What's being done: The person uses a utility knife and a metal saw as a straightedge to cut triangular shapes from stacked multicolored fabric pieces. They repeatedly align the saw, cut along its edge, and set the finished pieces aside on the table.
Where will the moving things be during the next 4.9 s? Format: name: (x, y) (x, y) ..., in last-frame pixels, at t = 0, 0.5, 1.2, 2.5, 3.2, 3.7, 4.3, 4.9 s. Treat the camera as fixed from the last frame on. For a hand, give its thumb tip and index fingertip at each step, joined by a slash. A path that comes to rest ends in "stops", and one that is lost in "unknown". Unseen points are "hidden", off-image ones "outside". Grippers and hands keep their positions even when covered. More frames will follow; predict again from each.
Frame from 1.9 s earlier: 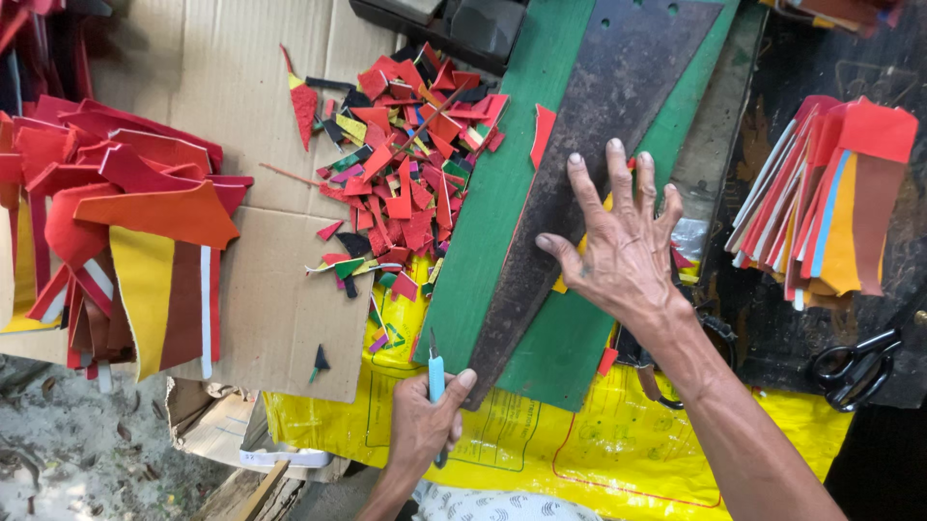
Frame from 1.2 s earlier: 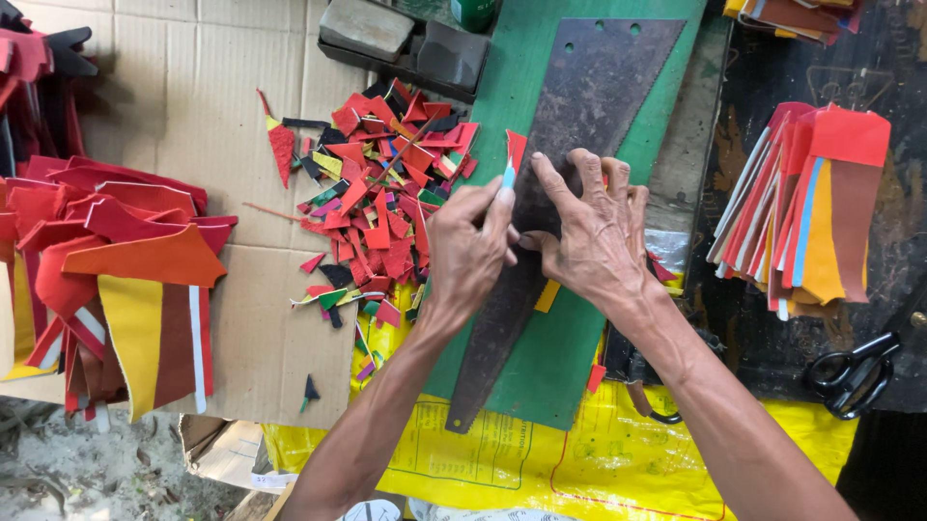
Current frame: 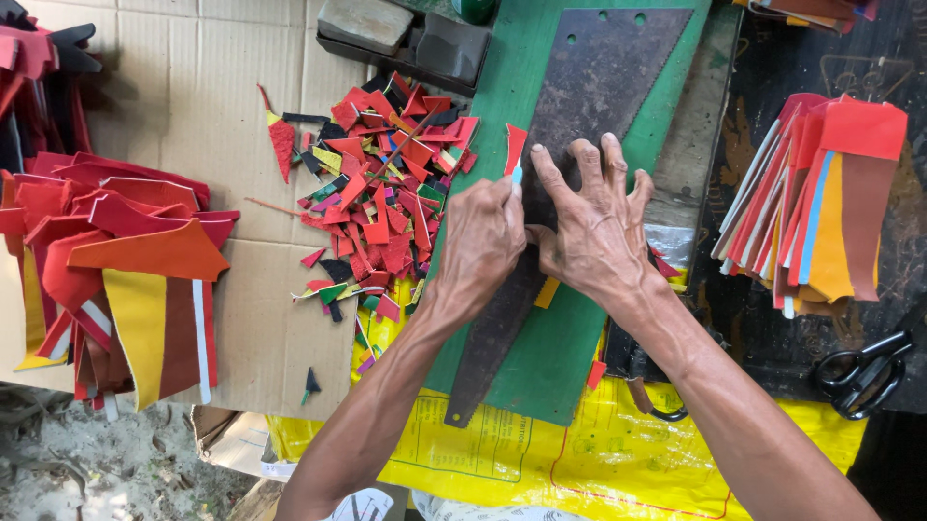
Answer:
light blue utility knife: (514, 179) (497, 232) (514, 176) (515, 174) (509, 180) (513, 174) (477, 209) (481, 141)
left hand: (517, 189)/(512, 200) (494, 238)/(498, 223) (515, 178)/(514, 184) (513, 188)/(514, 192) (508, 181)/(513, 173) (514, 167)/(517, 172) (481, 217)/(481, 212) (492, 146)/(484, 153)

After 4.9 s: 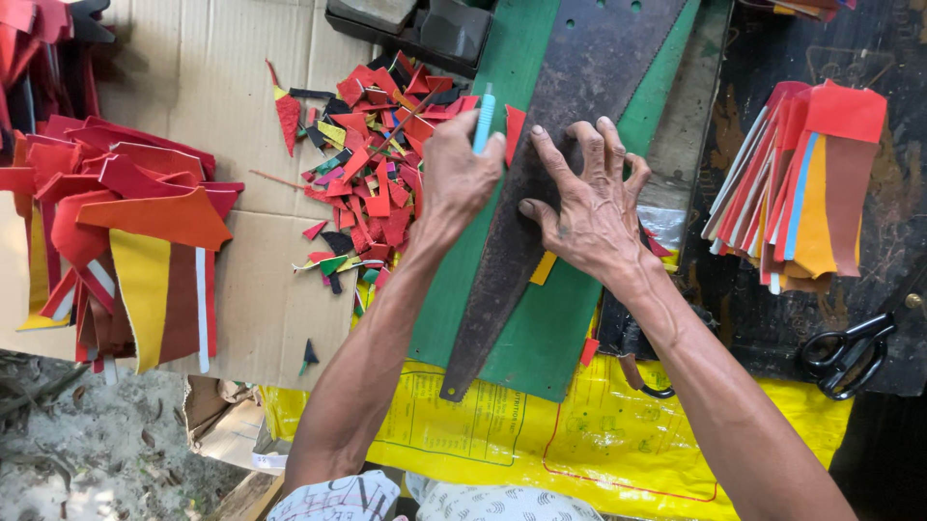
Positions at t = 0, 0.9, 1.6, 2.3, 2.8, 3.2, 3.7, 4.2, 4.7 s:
rusty saw blade: (558, 149) (553, 154) (535, 130) (473, 118) (485, 132) (487, 127) (545, 147) (558, 151) (562, 143)
light blue utility knife: (482, 127) (438, 83) (362, 325) (265, 266) (299, 276) (303, 281) (397, 357) (437, 372) (434, 360)
striped fabric piece with red tip: (545, 266) (545, 266) (545, 266) (553, 253) (531, 253) (532, 214) (553, 242) (541, 235) (553, 248)
small red fabric offcut: (514, 130) (462, 110) hidden hidden hidden hidden hidden hidden hidden
left hand: (493, 132)/(485, 139) (451, 96)/(421, 77) (402, 332)/(391, 312) (300, 263)/(312, 252) (336, 279)/(344, 265) (337, 283)/(351, 271) (431, 359)/(442, 344) (465, 369)/(471, 361) (462, 358)/(461, 369)
right hand: (527, 214)/(535, 136) (524, 212)/(560, 133) (584, 228)/(585, 202) (616, 231)/(645, 195) (570, 304)/(573, 288) (577, 259)/(570, 258) (568, 268)/(582, 256) (563, 270)/(579, 260) (559, 269)/(576, 206)

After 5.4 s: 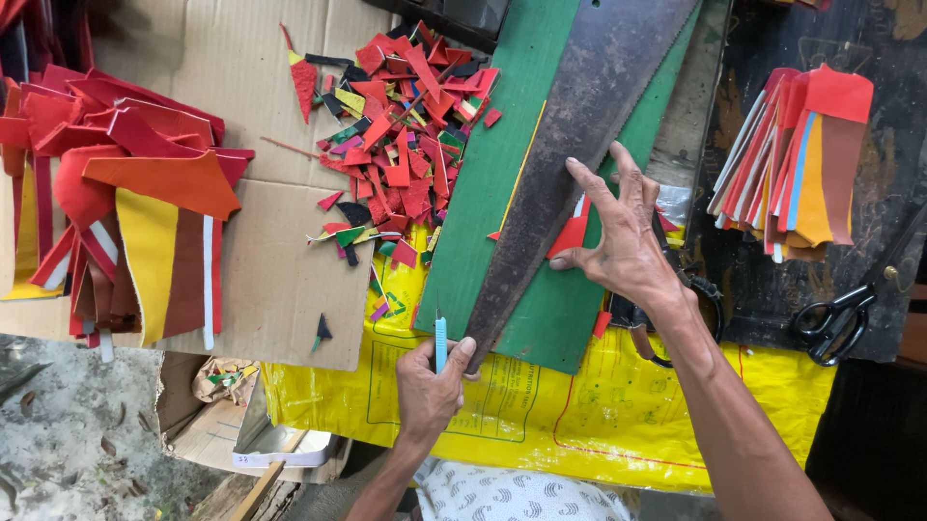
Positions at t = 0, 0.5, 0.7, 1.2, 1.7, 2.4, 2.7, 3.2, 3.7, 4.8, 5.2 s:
light blue utility knife: (440, 347) (441, 345) (440, 344) (441, 345) (441, 345) (440, 346) (439, 344) (496, 273) (498, 260) (506, 254) (502, 269)
left hand: (468, 342)/(469, 357) (468, 341)/(467, 359) (468, 342)/(467, 362) (469, 343)/(468, 363) (468, 344)/(469, 364) (466, 343)/(466, 364) (465, 348)/(463, 362) (495, 287)/(498, 270) (491, 278)/(493, 269) (495, 270)/(496, 258) (489, 289)/(493, 275)
right hand: (550, 271)/(570, 165) (550, 276)/(567, 166) (550, 277)/(567, 167) (551, 278)/(566, 169) (551, 278)/(566, 169) (527, 255)/(568, 169) (516, 247)/(566, 166) stops

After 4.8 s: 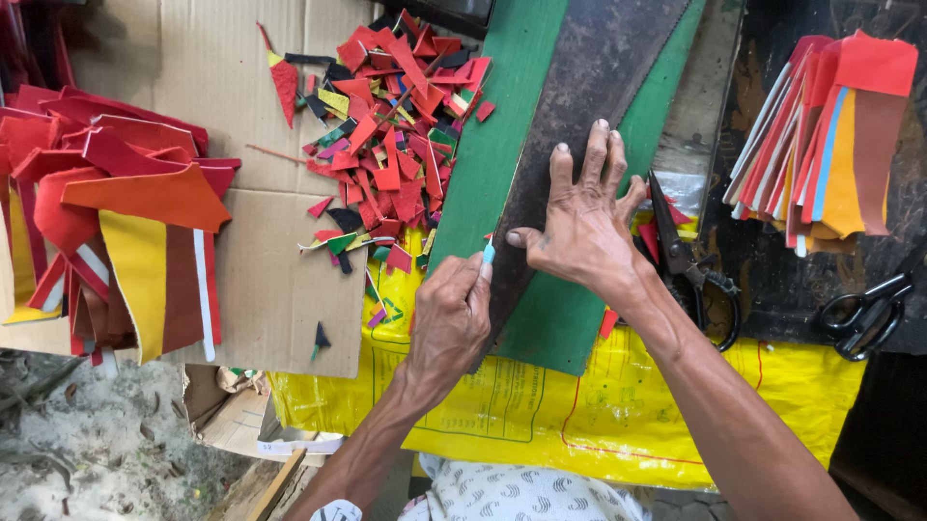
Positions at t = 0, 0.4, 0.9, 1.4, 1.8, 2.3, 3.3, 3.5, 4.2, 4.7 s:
rusty saw blade: (575, 123) (573, 128) (574, 119) (571, 130) (571, 113) (571, 110) (509, 61) stops
light blue utility knife: (487, 260) (485, 275) (489, 267) (489, 280) (422, 250) (448, 353) (401, 271) stops
striped fabric piece with red tip: (556, 224) (556, 224) (556, 224) (556, 224) (556, 224) (556, 224) (556, 224) (587, 181) (533, 245) (536, 289)
large shears with wrapped handles: (685, 268) (685, 268) (685, 268) (685, 268) (685, 268) (685, 268) (685, 268) (681, 261) (630, 360) (616, 345)
left hand: (485, 269)/(486, 255) (480, 288)/(484, 273) (479, 280)/(483, 266) (482, 287)/(484, 280) (431, 257)/(430, 246) (468, 349)/(446, 333) (467, 220)/(442, 179) (571, 156)/(537, 127) (545, 178)/(543, 161) (558, 233)/(561, 210)
right hand: (512, 241)/(564, 149) (511, 240)/(564, 150) (512, 240)/(565, 149) (512, 239)/(565, 148) (515, 232)/(567, 140) (640, 200)/(639, 176) (670, 261)/(677, 254) (682, 331)/(705, 296) (592, 402)/(592, 395) (578, 378)/(590, 371)

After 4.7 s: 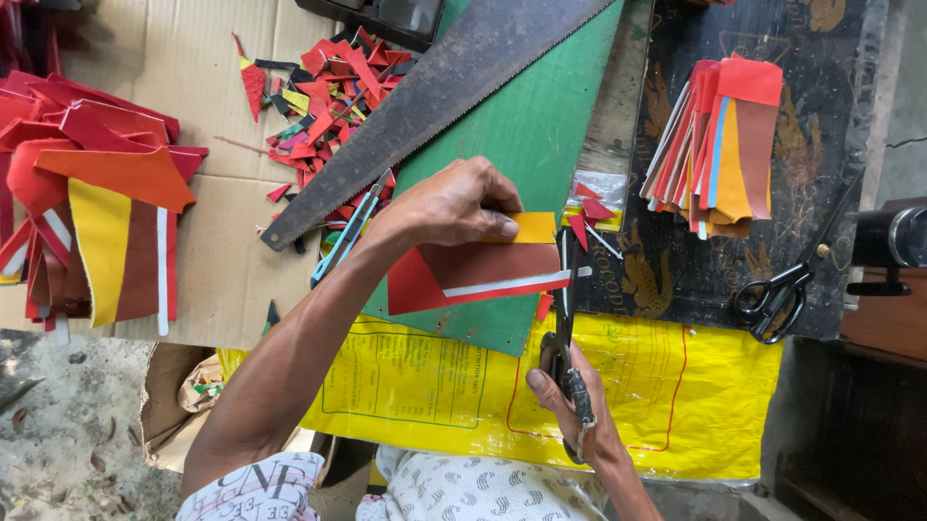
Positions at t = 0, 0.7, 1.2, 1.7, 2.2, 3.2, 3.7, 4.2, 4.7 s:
light blue utility knife: (349, 232) (349, 232) (349, 232) (349, 232) (391, 208) (106, 197) (26, 198) (335, 226) (476, 200)
striped fabric piece with red tip: (475, 265) (476, 266) (506, 243) (658, 245) (803, 139) (753, 142) stops
large shears with wrapped handles: (563, 340) (563, 337) (615, 283) (597, 279) (597, 279) (597, 279) (597, 279) (597, 279) (602, 270)
striped fabric piece with orange tip: (120, 229) (120, 229) (120, 229) (120, 229) (120, 229) (123, 196) (149, 167) (500, 208) (514, 208)
left hand: (506, 235)/(509, 217) (508, 233)/(511, 217) (496, 210)/(496, 175) (577, 304)/(584, 271) (395, 254)/(371, 216) (179, 216)/(120, 198) (142, 185)/(126, 212) (376, 231)/(359, 210) (503, 215)/(477, 198)
right hand: (530, 374)/(545, 374) (537, 368)/(547, 377) (596, 318)/(639, 300) (651, 266)/(664, 235) (815, 139)/(849, 114) (755, 238)/(787, 221) (587, 247)/(604, 214) (520, 286)/(523, 257) (620, 335)/(635, 297)

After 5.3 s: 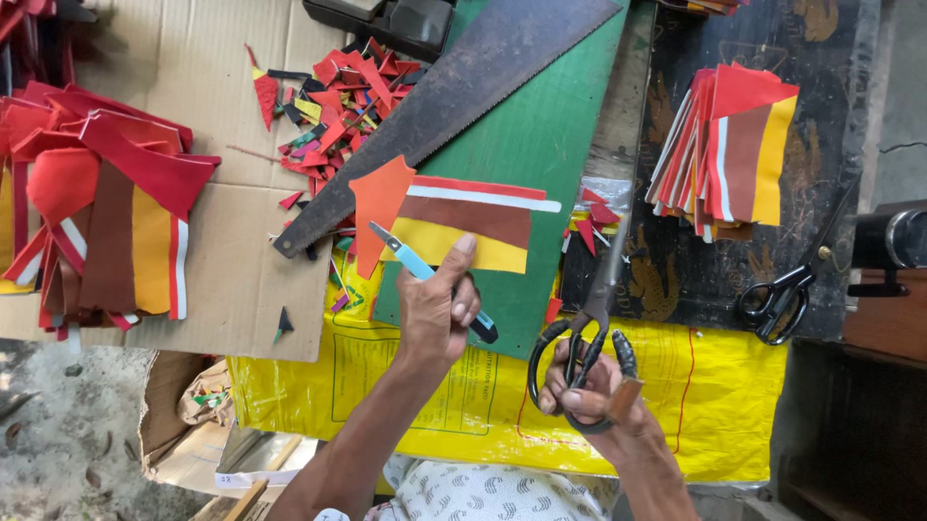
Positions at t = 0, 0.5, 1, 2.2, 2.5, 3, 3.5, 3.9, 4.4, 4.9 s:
rusty saw blade: (455, 98) (455, 98) (455, 98) (454, 104) (492, 152) (489, 177) (490, 171) (492, 173) (491, 160) (492, 160)
light blue utility knife: (424, 275) (463, 305) (483, 324) (300, 207) (371, 318) (398, 375) (382, 364) (400, 366) (402, 360) (402, 358)
large shears with wrapped handles: (594, 321) (557, 349) (571, 355) (609, 300) stops
striped fabric piece with orange tip: (452, 224) (477, 255) (503, 281) (494, 228) (503, 230) (484, 238) (474, 220) stops
left hand: (467, 241)/(451, 267) (503, 277)/(487, 315) (526, 301)/(509, 341) (334, 255)/(303, 226) (416, 319)/(413, 322) (430, 359)/(444, 365) (415, 351)/(424, 362) (425, 347)/(436, 358) (429, 343)/(435, 361) (430, 342)/(433, 365)
right hand: (571, 403)/(563, 359) (533, 371)/(530, 373) (539, 365)/(532, 372) (492, 315)/(505, 263) (489, 297)/(507, 248) (496, 288)/(509, 237) (542, 222)/(546, 189) (482, 208)/(494, 160) (479, 197)/(489, 157) (482, 194)/(492, 155)

